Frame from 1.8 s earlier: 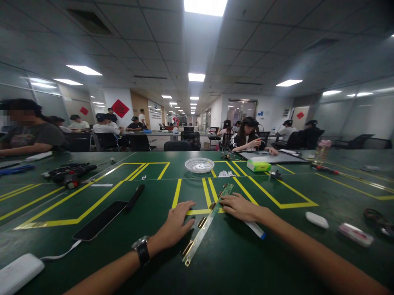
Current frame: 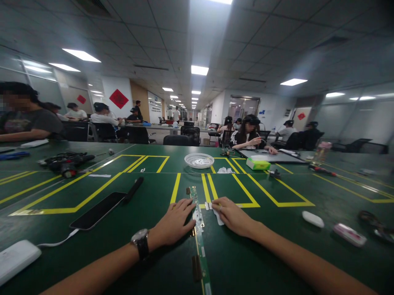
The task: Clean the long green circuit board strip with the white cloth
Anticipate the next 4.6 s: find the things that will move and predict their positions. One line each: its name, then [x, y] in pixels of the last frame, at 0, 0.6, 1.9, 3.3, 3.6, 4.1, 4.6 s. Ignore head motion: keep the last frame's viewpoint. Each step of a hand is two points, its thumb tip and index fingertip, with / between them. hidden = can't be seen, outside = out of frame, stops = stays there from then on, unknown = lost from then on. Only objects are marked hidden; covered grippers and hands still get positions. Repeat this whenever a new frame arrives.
long green circuit board strip: [199, 225] [199, 225] [196, 227] [222, 193] [221, 193] [217, 193] [202, 194]
white cloth-like ribbon with blue tip: [218, 216] [216, 223] [216, 228] [243, 214] [244, 214] [245, 213] [234, 197]
left hand: [197, 221]/[198, 205] [197, 221]/[198, 205] [195, 223]/[200, 209] [188, 204]/[191, 195] stops
right hand: [219, 213]/[209, 207] [216, 218]/[208, 212] [212, 224]/[200, 212] [232, 196]/[230, 191] [230, 198]/[230, 189] [233, 189]/[230, 186] [205, 207]/[201, 198]

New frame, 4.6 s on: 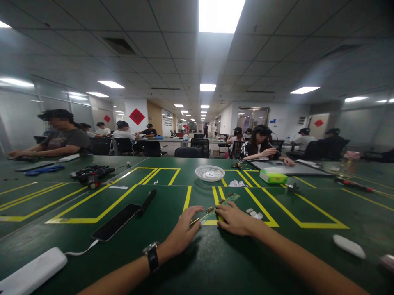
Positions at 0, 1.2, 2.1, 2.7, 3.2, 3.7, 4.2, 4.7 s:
long green circuit board strip: [214, 209] [202, 236] [202, 243] stops
white cloth-like ribbon with blue tip: [247, 215] [246, 224] [218, 243] stops
left hand: [200, 222]/[203, 212] [205, 244]/[209, 224] [203, 242]/[206, 222] stops
right hand: [217, 224]/[213, 214] [245, 226]/[242, 221] [222, 241]/[208, 233] stops

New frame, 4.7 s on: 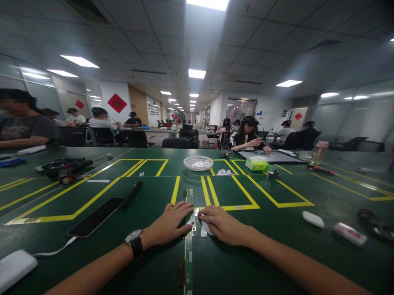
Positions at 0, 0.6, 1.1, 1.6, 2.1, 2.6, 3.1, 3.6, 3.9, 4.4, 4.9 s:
long green circuit board strip: [190, 227] [189, 227] [190, 227] [192, 225] [193, 226] [193, 224] [209, 208] [210, 207] [209, 205] [210, 208] [193, 224]
white cloth-like ribbon with blue tip: [206, 229] [206, 228] [210, 231] [210, 231] [217, 237] [225, 247] [236, 229] [237, 228] [237, 228] [238, 225] [225, 215]
left hand: [193, 226]/[197, 208] [192, 226]/[195, 207] [191, 230]/[198, 211] [190, 230]/[198, 212] [190, 233]/[198, 210] [187, 216]/[192, 199] [180, 203]/[185, 195] [184, 209]/[189, 201] [184, 210]/[189, 201] [183, 207]/[188, 200] [190, 225]/[195, 207]
right hand: [208, 225]/[196, 219] [209, 225]/[198, 216] [212, 226]/[198, 218] [213, 228]/[198, 219] [211, 228]/[201, 224] [206, 237]/[192, 226] [223, 210]/[216, 204] [222, 210]/[214, 202] [221, 211]/[214, 199] [221, 204]/[215, 198] [202, 244]/[190, 229]

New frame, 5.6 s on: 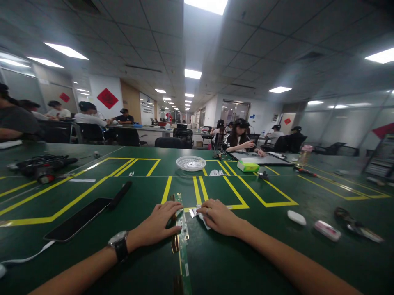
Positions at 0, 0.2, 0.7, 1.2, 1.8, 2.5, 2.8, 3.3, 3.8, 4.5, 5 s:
long green circuit board strip: [182, 232] [183, 232] [182, 232] [183, 232] [180, 233] [179, 234] [180, 231] [208, 200] [208, 199] [182, 229] [183, 229]
white cloth-like ribbon with blue tip: [204, 220] [204, 227] [200, 230] [200, 231] [200, 236] [202, 243] [207, 242] [237, 221] [232, 214] [208, 211] [203, 209]
left hand: [181, 227]/[185, 208] [181, 228]/[185, 209] [181, 228]/[185, 210] [181, 228]/[185, 210] [180, 230]/[186, 213] [180, 233]/[187, 209] [179, 219]/[184, 200] [170, 201]/[175, 194] [171, 203]/[176, 197] [180, 232]/[188, 212] [181, 232]/[191, 212]
right hand: [205, 218]/[197, 213] [201, 221]/[194, 216] [198, 224]/[190, 219] [198, 225]/[190, 220] [196, 230]/[187, 223] [195, 231]/[184, 224] [196, 232]/[181, 224] [217, 204]/[216, 194] [219, 196]/[216, 192] [194, 239]/[181, 227] [209, 215]/[205, 215]

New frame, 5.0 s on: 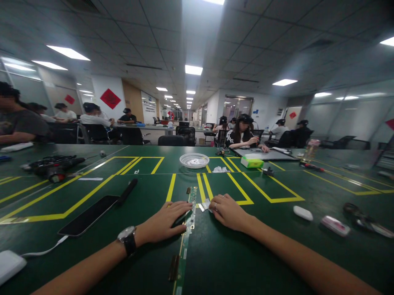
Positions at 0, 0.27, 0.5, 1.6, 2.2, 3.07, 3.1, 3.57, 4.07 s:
white cloth-like ribbon with blue tip: [207, 205] [214, 216] [212, 218] [205, 227] [206, 227] [206, 229] [206, 229] [205, 224] [206, 225]
right hand: [214, 211]/[210, 211] [212, 211]/[205, 208] [210, 213]/[200, 211] [203, 220]/[192, 214] [202, 221]/[191, 213] [203, 224]/[190, 215] [203, 224]/[190, 215] [206, 219]/[196, 212] [206, 219]/[196, 215]

